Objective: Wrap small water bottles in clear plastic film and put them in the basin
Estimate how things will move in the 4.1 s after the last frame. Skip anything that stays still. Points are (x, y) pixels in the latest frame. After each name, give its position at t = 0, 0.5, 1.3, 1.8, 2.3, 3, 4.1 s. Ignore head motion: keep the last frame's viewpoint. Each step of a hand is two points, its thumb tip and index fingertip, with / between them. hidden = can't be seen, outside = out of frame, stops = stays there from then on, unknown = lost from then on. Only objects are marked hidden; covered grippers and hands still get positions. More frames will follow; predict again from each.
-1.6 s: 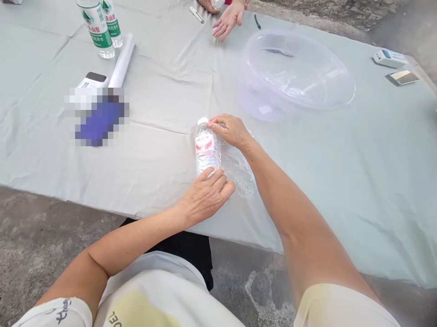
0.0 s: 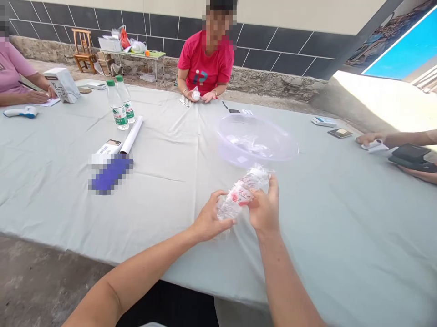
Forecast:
small red-label water bottle: (241, 193) (202, 186) (204, 188) (198, 197) (196, 123) stops
clear plastic film sheet: (241, 193) (203, 187) (205, 188) (198, 197) (195, 123) stops
left hand: (235, 224)/(227, 196) (189, 198)/(190, 176) (177, 177)/(183, 184) (162, 170)/(155, 167) (169, 179)/(170, 175) (176, 185)/(176, 175) (182, 190)/(184, 184)
right hand: (248, 189)/(264, 173) (226, 167)/(223, 166) (213, 185)/(215, 181) (202, 190)/(193, 198) (185, 183)/(183, 182) (168, 170)/(163, 165) (210, 186)/(204, 182)

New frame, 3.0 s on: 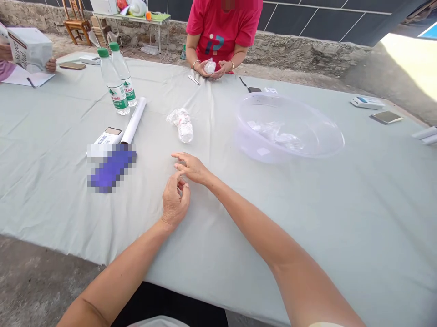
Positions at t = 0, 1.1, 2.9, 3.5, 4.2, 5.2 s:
clear plastic film sheet: hidden hidden (308, 94) (214, 195) (208, 202) (210, 194)
left hand: (185, 185)/(185, 173) (192, 190)/(194, 183) (193, 193)/(198, 189) (211, 197)/(209, 200) (202, 188)/(197, 195) (192, 187)/(188, 188)
right hand: (176, 166)/(169, 159) (225, 184)/(217, 179) (308, 105)/(302, 98) (239, 192)/(236, 180) (214, 203)/(216, 210) (239, 196)/(240, 200)

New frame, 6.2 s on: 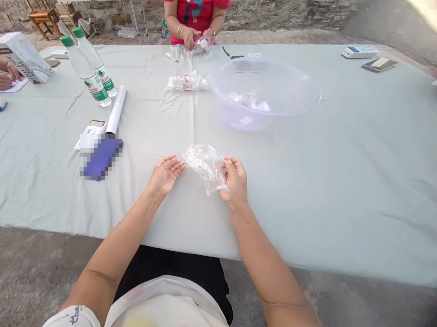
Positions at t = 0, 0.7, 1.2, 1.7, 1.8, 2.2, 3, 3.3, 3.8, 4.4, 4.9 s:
clear plastic film sheet: (205, 166) (207, 167) (203, 168) (187, 189) (187, 190) (197, 182) (212, 193) (215, 192) (205, 185) (205, 191) (188, 159)
left hand: (178, 159)/(173, 156) (187, 156)/(188, 165) (180, 157)/(166, 156) (173, 179)/(168, 177) (172, 178)/(164, 178) (163, 177)/(149, 177) (177, 176)/(176, 178) (241, 208)/(228, 202) (178, 145)/(176, 147) (180, 148)/(178, 152) (159, 106)/(154, 106)
right hand: (226, 157)/(226, 161) (237, 156)/(238, 157) (236, 159)/(235, 160) (199, 169)/(203, 167) (203, 170)/(205, 172) (229, 157)/(234, 162) (241, 153)/(240, 156) (241, 153)/(239, 156) (240, 155)/(240, 157) (202, 171)/(197, 166) (201, 181)/(204, 162)

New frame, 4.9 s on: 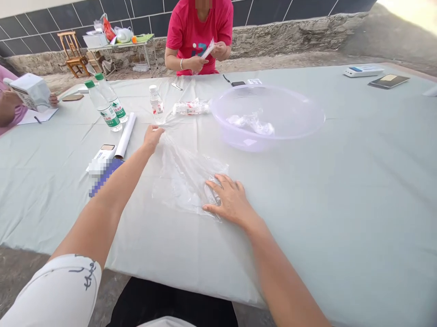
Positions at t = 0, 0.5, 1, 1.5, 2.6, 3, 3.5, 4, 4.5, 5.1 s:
small red-label water bottle: (157, 104) (159, 102) (167, 145) (187, 177) (178, 188) (178, 188) (169, 200) (168, 196) (163, 202) (176, 201)
clear plastic film sheet: (191, 180) (204, 186) (204, 186) (204, 186) (204, 183) (208, 193) (207, 198) (205, 198) (201, 211) (211, 210)
left hand: (164, 130)/(160, 130) (165, 110)/(155, 104) (166, 135)/(169, 142) (191, 171)/(183, 177) (168, 206)/(162, 212) (165, 222)/(156, 230) (161, 232)/(155, 241) (158, 233)/(152, 241) (167, 225)/(164, 236) (196, 233)/(197, 226)
right hand: (205, 204)/(207, 184) (221, 196)/(223, 186) (222, 191)/(223, 180) (221, 192)/(222, 182) (214, 200)/(209, 196) (217, 234)/(211, 230) (179, 220)/(172, 197) (175, 213)/(176, 194) (171, 179)/(167, 177) (179, 176)/(179, 178)

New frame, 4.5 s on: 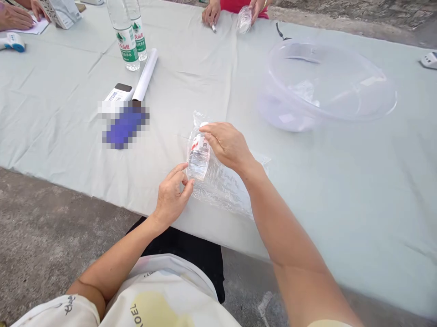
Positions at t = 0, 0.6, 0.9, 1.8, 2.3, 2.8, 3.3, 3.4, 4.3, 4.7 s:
small red-label water bottle: (200, 154) (209, 157) (225, 164) (236, 168) (256, 181) (259, 201) (297, 167) (291, 162) (249, 65) (228, 61)
clear plastic film sheet: (222, 174) (230, 175) (237, 175) (228, 183) (255, 180) (253, 201) (295, 166) (289, 161) (245, 69) (228, 61)
left hand: (191, 180)/(187, 189) (219, 192)/(221, 187) (235, 199)/(238, 197) (234, 257)/(237, 260) (245, 208)/(248, 201) (256, 259)/(254, 257) (227, 151)/(228, 155) (226, 139)/(234, 151) (221, 142)/(222, 141) (223, 144)/(225, 142)
right hand: (205, 133)/(196, 133) (211, 134)/(204, 138) (243, 150)/(238, 138) (268, 150)/(245, 145) (287, 180)/(269, 174) (283, 177)/(286, 170) (354, 156)/(359, 152) (346, 157)/(351, 156) (268, 20)/(270, 27) (237, 26)/(254, 7)

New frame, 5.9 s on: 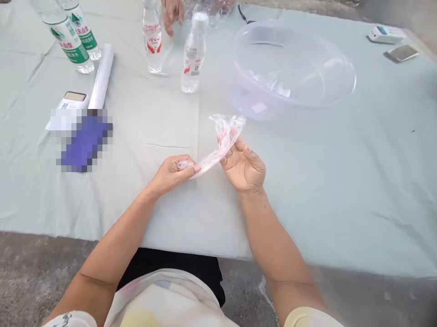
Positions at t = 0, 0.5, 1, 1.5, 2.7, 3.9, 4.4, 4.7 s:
small red-label water bottle: (153, 38) (153, 38) (153, 38) (153, 38) (153, 38) (153, 38) (154, 26) (154, 48)
clear plastic film sheet: (220, 144) (202, 171) (191, 154) (200, 157) (211, 159) (209, 166) stops
left hand: (201, 169)/(197, 174) (207, 174)/(201, 179) (190, 157)/(184, 160) (175, 151)/(164, 148) (167, 173)/(167, 162) (165, 106)/(156, 95) (161, 47)/(148, 30) (160, 54)/(149, 56)
right hand: (241, 145)/(228, 133) (226, 159)/(216, 134) (206, 160)/(207, 165) (241, 143)/(244, 149) (256, 150)/(256, 151) (197, 178)/(203, 150) (199, 175)/(205, 147) (200, 170)/(207, 147)

